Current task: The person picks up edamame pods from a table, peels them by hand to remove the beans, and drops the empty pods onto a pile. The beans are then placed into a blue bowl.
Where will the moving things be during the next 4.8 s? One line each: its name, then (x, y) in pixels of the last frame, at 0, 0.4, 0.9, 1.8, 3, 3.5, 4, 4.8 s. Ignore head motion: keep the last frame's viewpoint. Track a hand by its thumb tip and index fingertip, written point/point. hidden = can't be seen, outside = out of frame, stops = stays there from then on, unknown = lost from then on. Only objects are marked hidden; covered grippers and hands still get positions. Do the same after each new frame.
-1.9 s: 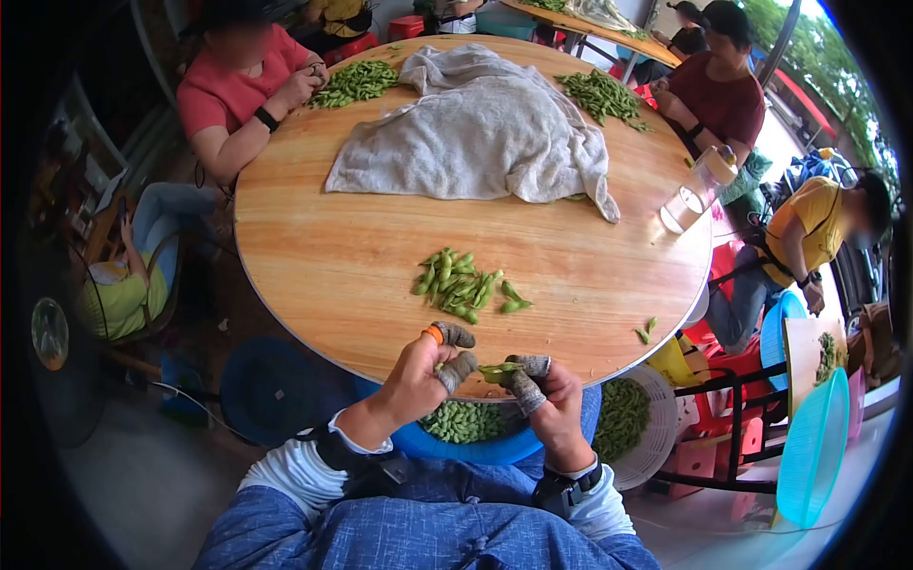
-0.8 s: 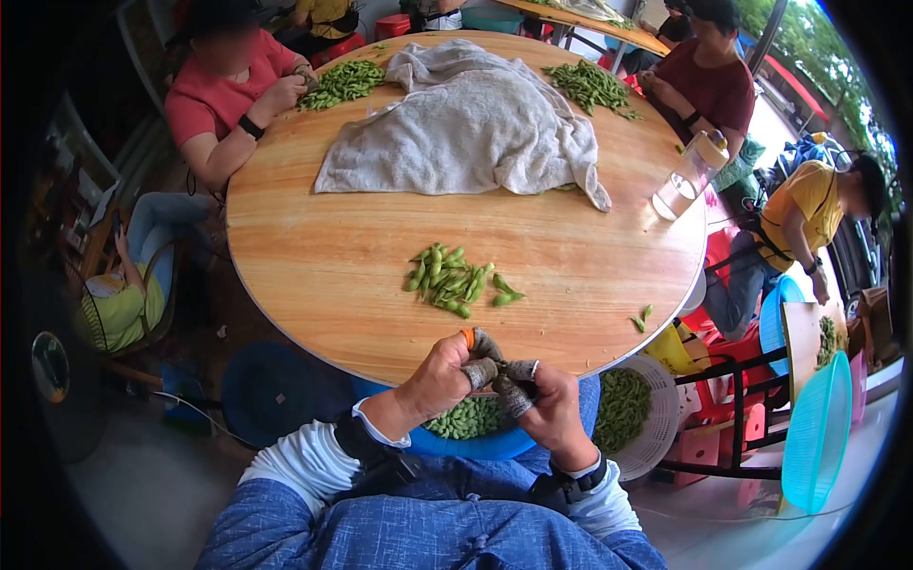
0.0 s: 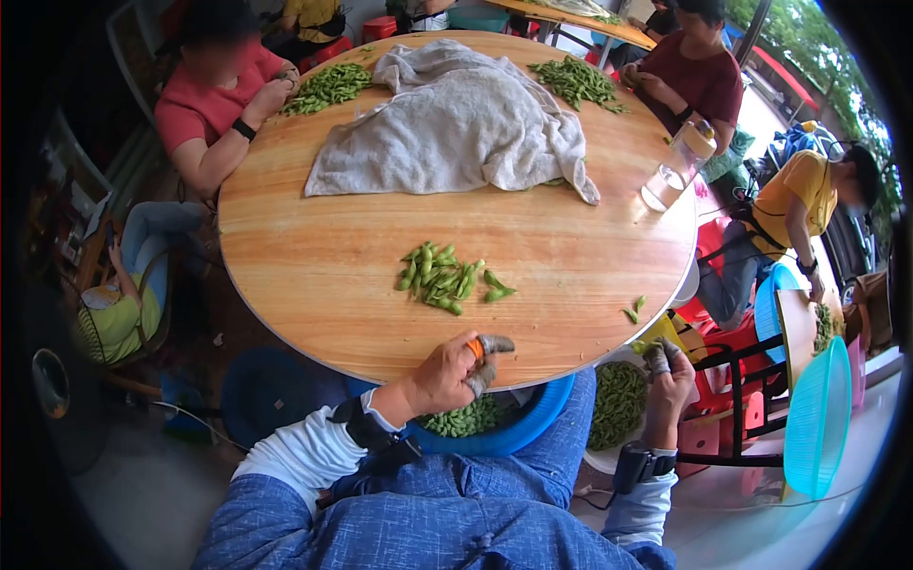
green edamame pod: hidden hidden (498, 311) (508, 361) (528, 392) hidden hidden hidden
green edamame pod: (496, 282) (496, 282) (496, 282) (496, 282) (496, 282) (510, 281) (506, 356) (505, 368)
left hand: (482, 367)/(504, 347) (497, 330)/(495, 315) (490, 319)/(491, 313) (491, 362)/(498, 363) (487, 387)/(500, 377) (494, 280)/(494, 276) (497, 369)/(494, 374) (489, 382)/(490, 384)
right hand: (659, 348)/(657, 339) (656, 381)/(655, 376) (538, 356)/(536, 336) (515, 371)/(506, 362) (543, 398)/(539, 385) (590, 372)/(589, 358) (517, 376)/(507, 367) (514, 384)/(504, 378)

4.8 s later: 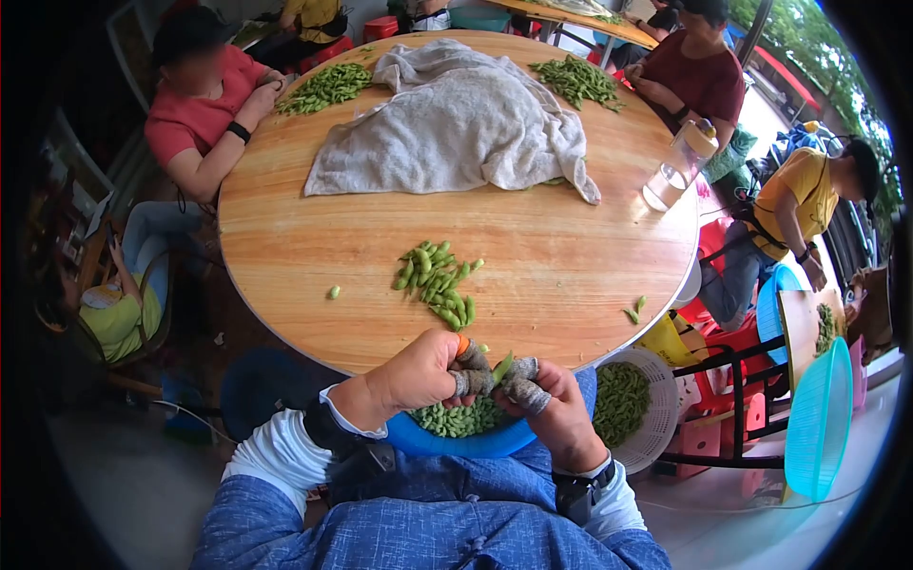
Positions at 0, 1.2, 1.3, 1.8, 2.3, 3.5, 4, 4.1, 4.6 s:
green edamame pod: (502, 369) (483, 380) (484, 378) hidden hidden hidden hidden hidden hidden
green edamame pod: hidden hidden hidden hidden hidden (489, 348) (490, 365) (491, 366) (484, 374)
left hand: (486, 383)/(487, 385) (473, 380)/(484, 379) (474, 381)/(487, 378) (330, 284)/(331, 270) (434, 412)/(441, 385) (484, 349)/(487, 340) (484, 384)/(492, 359) (482, 388)/(492, 361) (481, 385)/(478, 358)
right hand: (511, 385)/(501, 380) (491, 399)/(489, 385) (496, 396)/(493, 383) (564, 364)/(563, 344) (476, 423)/(467, 410) (498, 372)/(496, 354) (503, 380)/(492, 371) (504, 379)/(492, 372) (505, 373)/(497, 364)

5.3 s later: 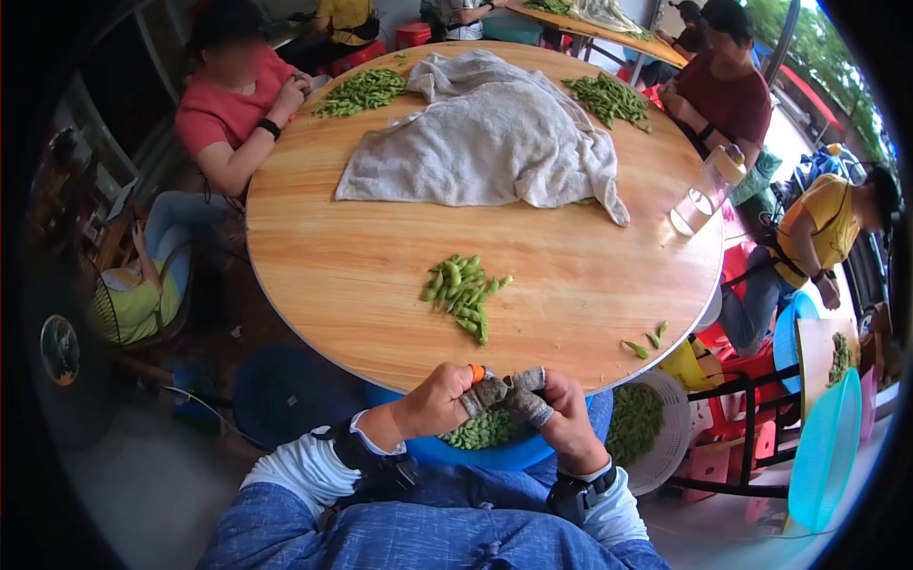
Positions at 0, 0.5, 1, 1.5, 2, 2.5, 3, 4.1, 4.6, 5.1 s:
green edamame pod: hidden hidden hidden (496, 325) (514, 356) (514, 356) (519, 364) (504, 370) (483, 378) (489, 372)
green edamame pod: hidden hidden hidden hidden (477, 375) (497, 401) hidden hidden hidden hidden
left hand: (500, 399)/(500, 397) (492, 410)/(503, 400) (473, 318)/(472, 315) (479, 321)/(481, 315) (504, 358)/(505, 364) (503, 367)/(497, 371) (511, 377)/(505, 369) (491, 389)/(489, 367) (478, 357)/(495, 362) (489, 370)/(502, 373)
right hand: (520, 397)/(509, 385) (525, 406)/(519, 395) (613, 396)/(619, 376) (538, 386)/(541, 362) (529, 369)/(517, 359) (528, 364)/(515, 363) (532, 365)/(522, 358) (510, 377)/(501, 365) (501, 383)/(497, 369) (502, 386)/(496, 375)

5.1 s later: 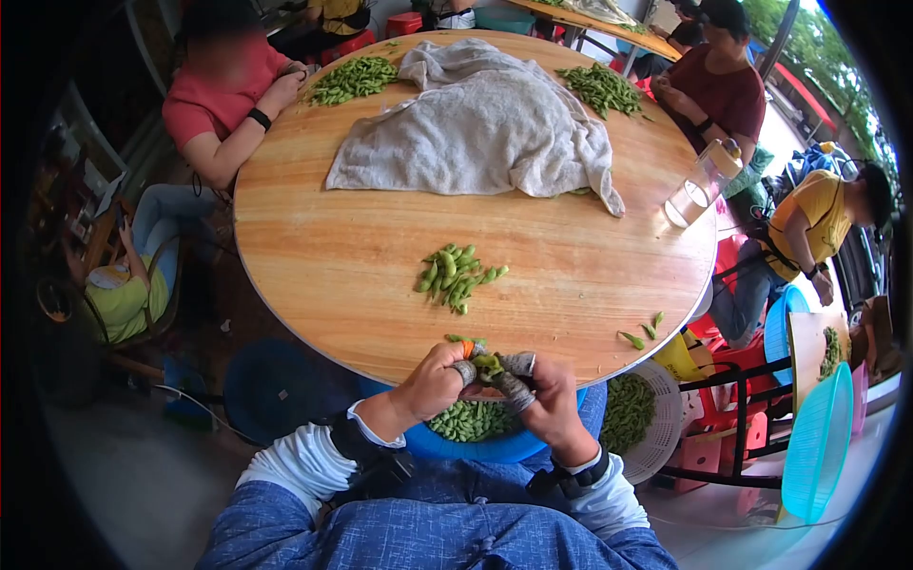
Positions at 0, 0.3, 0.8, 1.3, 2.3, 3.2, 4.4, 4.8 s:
green edamame pod: (458, 339) (458, 339) (458, 339) (458, 339) (458, 339) (458, 339) (459, 333) (498, 377)
left hand: (488, 363)/(500, 365) (487, 369)/(493, 353) (497, 361)/(503, 348) (491, 363)/(502, 346) (455, 400)/(464, 385) (510, 411)/(503, 418) (485, 341)/(478, 333) (486, 370)/(490, 369)
right hand: (503, 379)/(496, 368) (508, 374)/(505, 360) (514, 367)/(507, 351) (508, 383)/(505, 351) (629, 427)/(632, 420) (537, 421)/(522, 406) (585, 406)/(581, 389) (520, 389)/(510, 371)

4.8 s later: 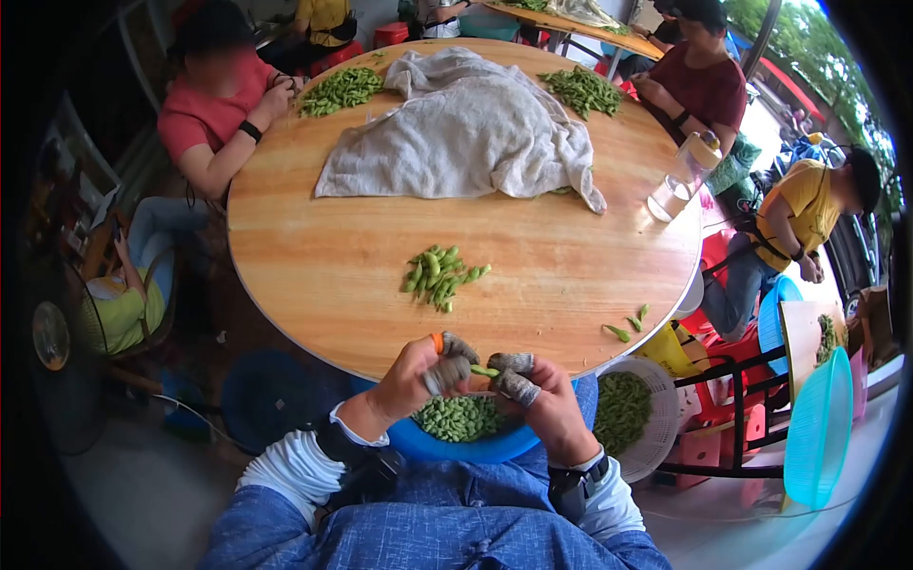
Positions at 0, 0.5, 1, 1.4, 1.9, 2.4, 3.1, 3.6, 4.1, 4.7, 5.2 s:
green edamame pod: (484, 372) (503, 376) (507, 375) (505, 375) (498, 378) (493, 366) (535, 421) hidden hidden hidden hidden
left hand: (468, 362)/(473, 362) (487, 378)/(486, 383) (487, 382)/(487, 381) (490, 384)/(490, 381) (491, 384)/(491, 382) (498, 375)/(494, 375) (480, 432)/(498, 432) (472, 428)/(482, 428) (481, 425)/(473, 434) (478, 409)/(478, 416) (477, 409)/(482, 405)
right hand: (503, 380)/(494, 364) (521, 381)/(505, 372) (523, 379)/(504, 375) (520, 371)/(507, 374) (515, 387)/(502, 374) (505, 376)/(497, 363) (555, 419)/(552, 404) (614, 423)/(617, 409) (522, 421)/(511, 409) (494, 408)/(484, 411) (493, 398)/(484, 392)

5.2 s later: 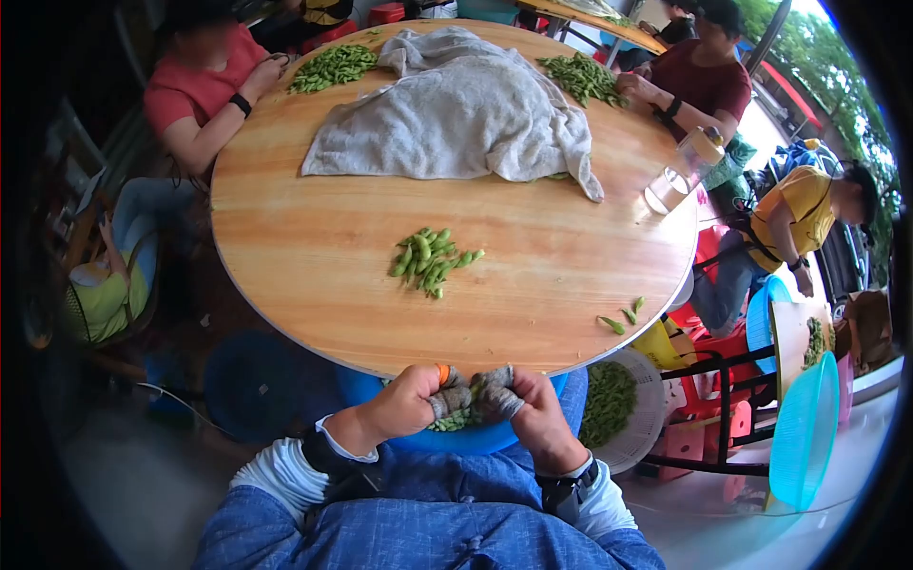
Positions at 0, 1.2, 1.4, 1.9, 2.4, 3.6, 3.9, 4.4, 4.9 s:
green edamame pod: (476, 390) (458, 390) (459, 395) hidden hidden hidden hidden hidden hidden
left hand: (470, 403)/(474, 399) (450, 395)/(465, 395) (453, 407)/(469, 390) (407, 286)/(432, 273) (399, 247)/(398, 235) (462, 361)/(465, 374) (468, 374)/(468, 371) (460, 385)/(470, 371) (461, 350)/(472, 363)
right hand: (487, 392)/(477, 385) (471, 399)/(464, 391) (478, 399)/(474, 388) (564, 370)/(562, 349) (441, 343)/(429, 326) (488, 366)/(482, 343) (499, 367)/(484, 361) (498, 364)/(485, 359) (495, 367)/(483, 353)

